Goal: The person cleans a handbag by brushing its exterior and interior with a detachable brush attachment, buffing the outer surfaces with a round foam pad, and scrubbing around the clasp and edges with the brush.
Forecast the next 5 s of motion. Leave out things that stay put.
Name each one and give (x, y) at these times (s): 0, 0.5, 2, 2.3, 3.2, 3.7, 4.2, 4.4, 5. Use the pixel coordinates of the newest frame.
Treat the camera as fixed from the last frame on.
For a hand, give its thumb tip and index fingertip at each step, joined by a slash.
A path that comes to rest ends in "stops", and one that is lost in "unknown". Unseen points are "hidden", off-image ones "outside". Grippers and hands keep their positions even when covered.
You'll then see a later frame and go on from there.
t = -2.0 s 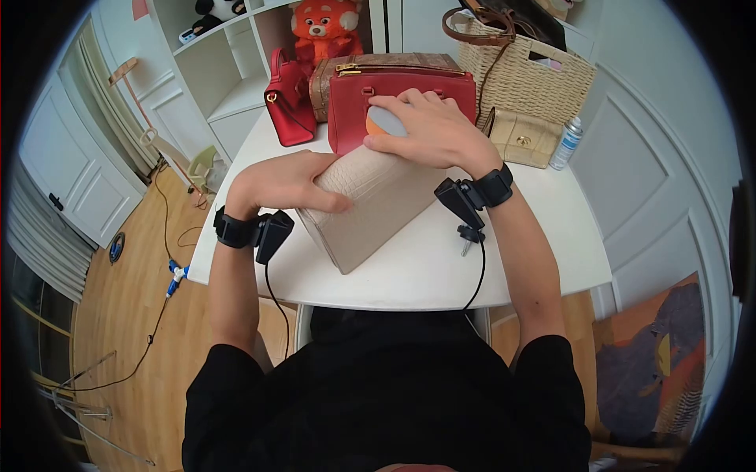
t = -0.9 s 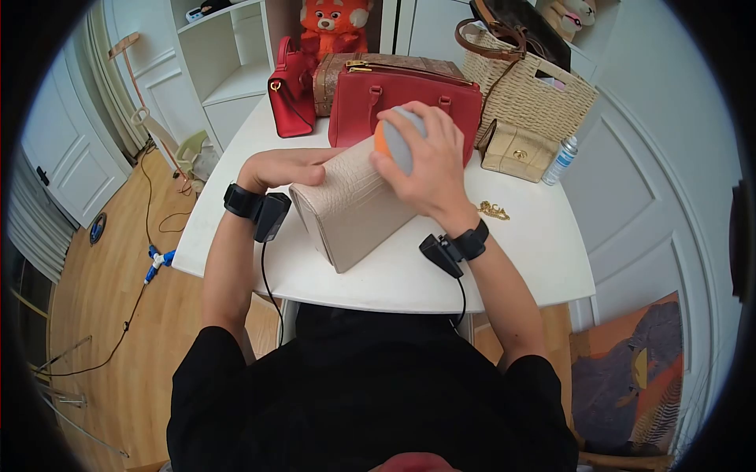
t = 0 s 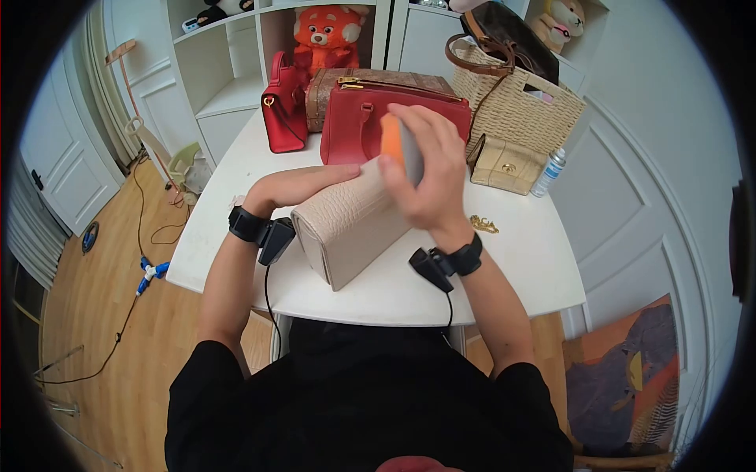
beige croc-embossed handbag: (358, 222) (364, 205) (374, 196) (366, 212) (360, 230) (369, 231) (378, 231) (361, 241) (379, 234)
round orange and gray foam pad: (400, 151) (345, 209) (349, 234) (413, 150) (375, 173) (345, 226) (319, 275) (375, 229) (421, 171)
left hand: (352, 170)/(363, 182) (345, 168)/(360, 171) (349, 174)/(366, 170) (350, 172)/(368, 161) (337, 209)/(341, 181) (326, 216)/(343, 190) (337, 213)/(354, 202) (341, 210)/(354, 201) (348, 205)/(355, 198)
right hand: (373, 169)/(387, 119) (323, 231)/(328, 174) (331, 269)/(324, 220) (390, 163)/(413, 120) (353, 203)/(360, 154) (330, 246)/(330, 208) (320, 308)/(296, 268) (368, 251)/(358, 216) (412, 160)/(408, 144)

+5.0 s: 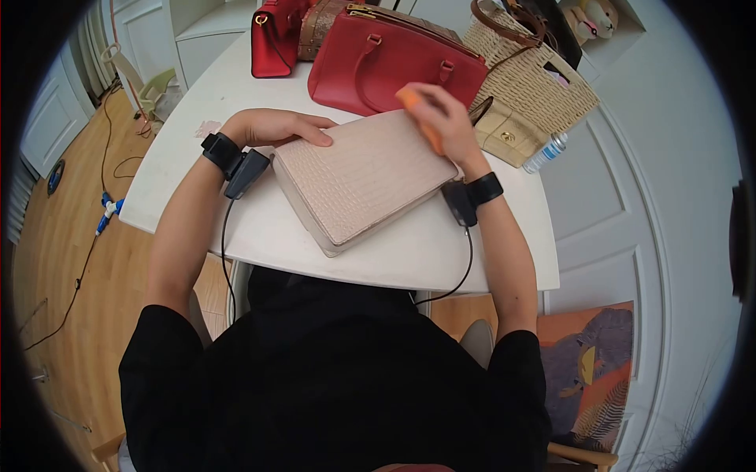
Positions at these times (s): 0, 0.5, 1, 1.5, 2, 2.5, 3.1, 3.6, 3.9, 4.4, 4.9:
beige croc-embossed handbag: (364, 179) (360, 182) (370, 185) (361, 189) (359, 187) (401, 189) (407, 188) (362, 127) (354, 118) (337, 119) (343, 131)
round orange and gray foam pad: (423, 118) (397, 148) (307, 231) (417, 148) (405, 125) (447, 120) (397, 125) (458, 132) (416, 157) (440, 133) (406, 142)
left hand: (336, 141)/(341, 135) (342, 134)/(335, 139) (341, 141)/(343, 141) (349, 139)/(356, 135) (349, 134)/(366, 124) (376, 174)/(420, 127) (352, 187)/(369, 131) (340, 131)/(328, 82) (347, 108)/(322, 69) (285, 107)/(289, 68) (329, 133)/(361, 84)
right hand: (418, 104)/(413, 87) (379, 165)/(387, 124) (298, 270)/(277, 214) (401, 155)/(414, 123) (389, 125)/(401, 101) (443, 111)/(448, 88) (401, 133)/(393, 111) (467, 127)/(473, 88) (431, 118)/(419, 102) (437, 126)/(454, 93) (394, 134)/(412, 103)

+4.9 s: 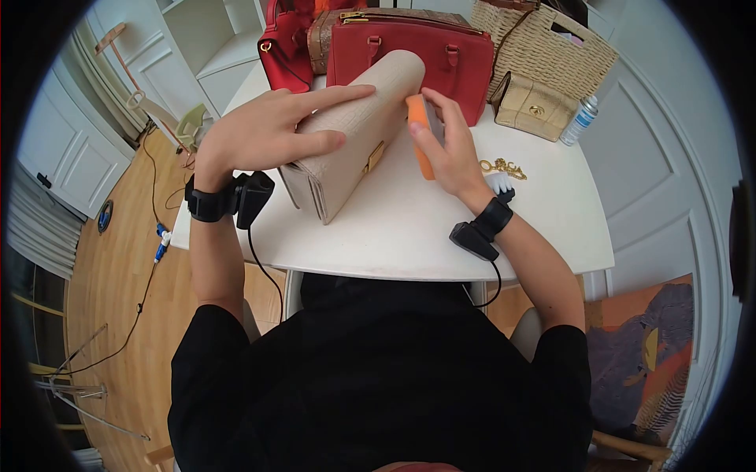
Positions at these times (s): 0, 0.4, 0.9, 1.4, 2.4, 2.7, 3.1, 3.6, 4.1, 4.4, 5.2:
beige croc-embossed handbag: (351, 136) (352, 137) (374, 137) (375, 137) (362, 124) (350, 129) stops
round orange and gray foam pad: (424, 135) (426, 130) (391, 144) (444, 111) (369, 180) (405, 132) (423, 128) (407, 131) (416, 122) (381, 155) (404, 144)
left hand: (336, 141)/(361, 88) (330, 159)/(373, 98) (330, 162)/(386, 101) (342, 188)/(393, 111) (319, 178)/(355, 108) (309, 148)/(336, 101) (317, 128)/(327, 69) (333, 126)/(320, 69) (333, 121)/(311, 79) stops
right hand: (408, 128)/(423, 95) (409, 127)/(440, 86) (368, 180)/(374, 129) (427, 102)/(460, 82) (362, 226)/(351, 194) (382, 158)/(390, 113) (399, 128)/(434, 94) (393, 162)/(414, 100) (406, 147)/(420, 104) (380, 194)/(369, 143) (404, 168)/(410, 131)

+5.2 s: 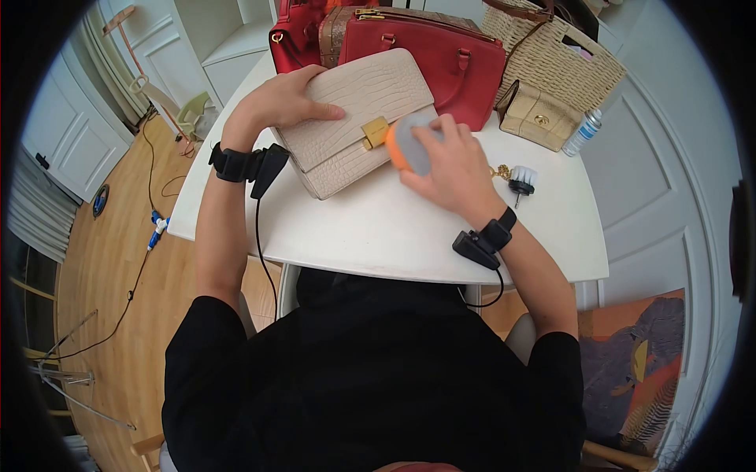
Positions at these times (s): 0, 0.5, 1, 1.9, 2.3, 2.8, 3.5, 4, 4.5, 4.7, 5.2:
beige croc-embossed handbag: (354, 122) (358, 125) (356, 144) (358, 141) (358, 144) (337, 149) stops
round orange and gray foam pad: (412, 144) (484, 100) (409, 144) (423, 144) (410, 154) (394, 174) (396, 156) (400, 149) (397, 156) (402, 146) (401, 158)
left hand: (341, 115)/(322, 75) (328, 117)/(323, 70) (295, 99)/(351, 83) (313, 97)/(357, 81) (345, 81)/(360, 73) (350, 115)/(387, 81) (361, 101)/(396, 86) (353, 93)/(388, 82) stops
right hand: (411, 168)/(419, 132) (459, 111)/(476, 85) (416, 135)/(403, 113) (402, 190)/(419, 110) (399, 170)/(397, 121) (395, 221)/(378, 145) (387, 206)/(380, 134) (391, 188)/(393, 121) (390, 195)/(386, 130) (390, 185)/(391, 125) (395, 196)/(387, 131)

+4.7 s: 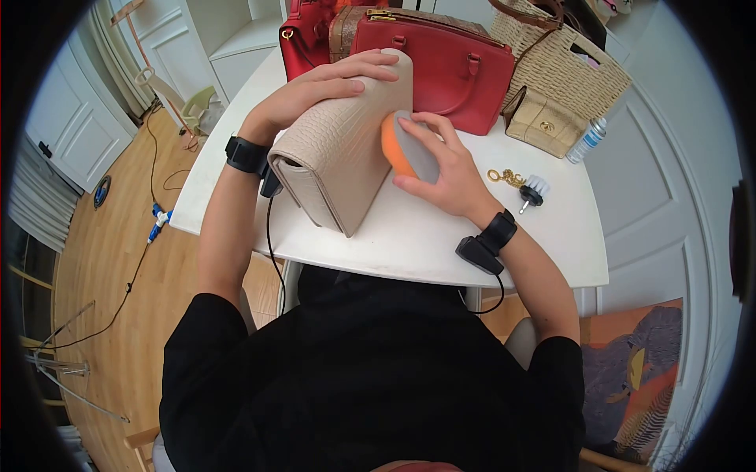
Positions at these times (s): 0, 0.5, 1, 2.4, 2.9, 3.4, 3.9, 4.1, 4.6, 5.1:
beige croc-embossed handbag: (343, 144) (344, 144) (346, 142) (349, 142) (352, 142) (384, 86) (357, 169) (380, 60) (353, 133) (383, 142)
round orange and gray foam pad: (410, 147) (408, 158) (415, 148) (413, 140) (358, 158) (313, 183) (374, 129) (355, 182) (394, 123) (417, 75)
left hand: (359, 90)/(395, 82) (361, 90)/(396, 82) (360, 88)/(395, 81) (367, 88)/(398, 85) (371, 78)/(405, 69) (377, 96)/(401, 73) (378, 89)/(400, 68) (386, 91)/(395, 89) (359, 66)/(348, 66) (365, 139)/(387, 80)
right hand: (396, 186)/(399, 126) (401, 196)/(395, 131) (403, 176)/(411, 123) (390, 172)/(407, 115) (362, 207)/(333, 151) (318, 234)/(288, 175) (368, 173)/(353, 120) (356, 224)/(335, 166) (389, 155)/(375, 95) (406, 88)/(412, 49)

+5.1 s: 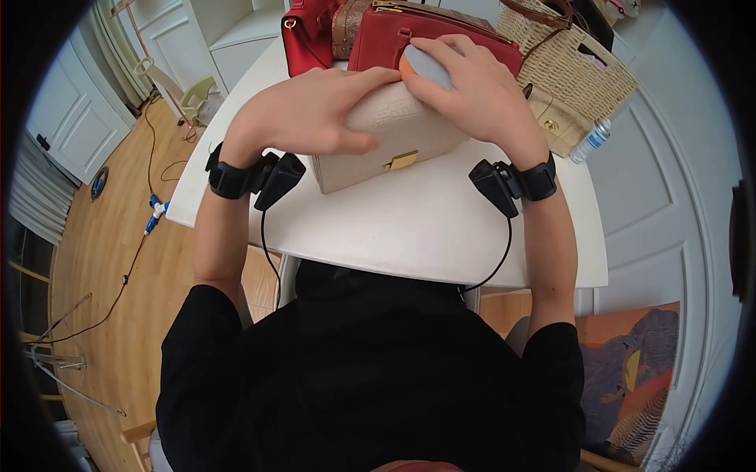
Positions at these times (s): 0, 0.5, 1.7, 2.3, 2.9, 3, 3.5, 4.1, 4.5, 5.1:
beige croc-embossed handbag: (387, 136) (411, 172) (416, 158) (386, 134) (386, 138) (387, 144) (430, 173) (433, 155) (405, 122) (406, 122)
round orange and gray foam pad: (424, 68) (415, 62) (458, 104) (436, 59) (439, 58) (440, 56) (413, 49) (463, 107) (464, 61) (457, 60)
left hand: (368, 133)/(393, 72) (364, 171)/(444, 156) (404, 152)/(405, 88) (351, 137)/(356, 76) (337, 161)/(298, 120) (336, 182)/(307, 127) (407, 209)/(445, 134) (389, 139)/(400, 75) (389, 119)/(366, 75) (382, 130)/(365, 81)
right hand: (412, 81)/(419, 41) (412, 73)/(405, 31) (447, 102)/(443, 72) (421, 70)/(433, 40) (423, 70)/(433, 36) (426, 65)/(438, 35) (411, 58)/(409, 38) (445, 94)/(432, 73) (452, 67)/(470, 42) (446, 63)/(454, 37)

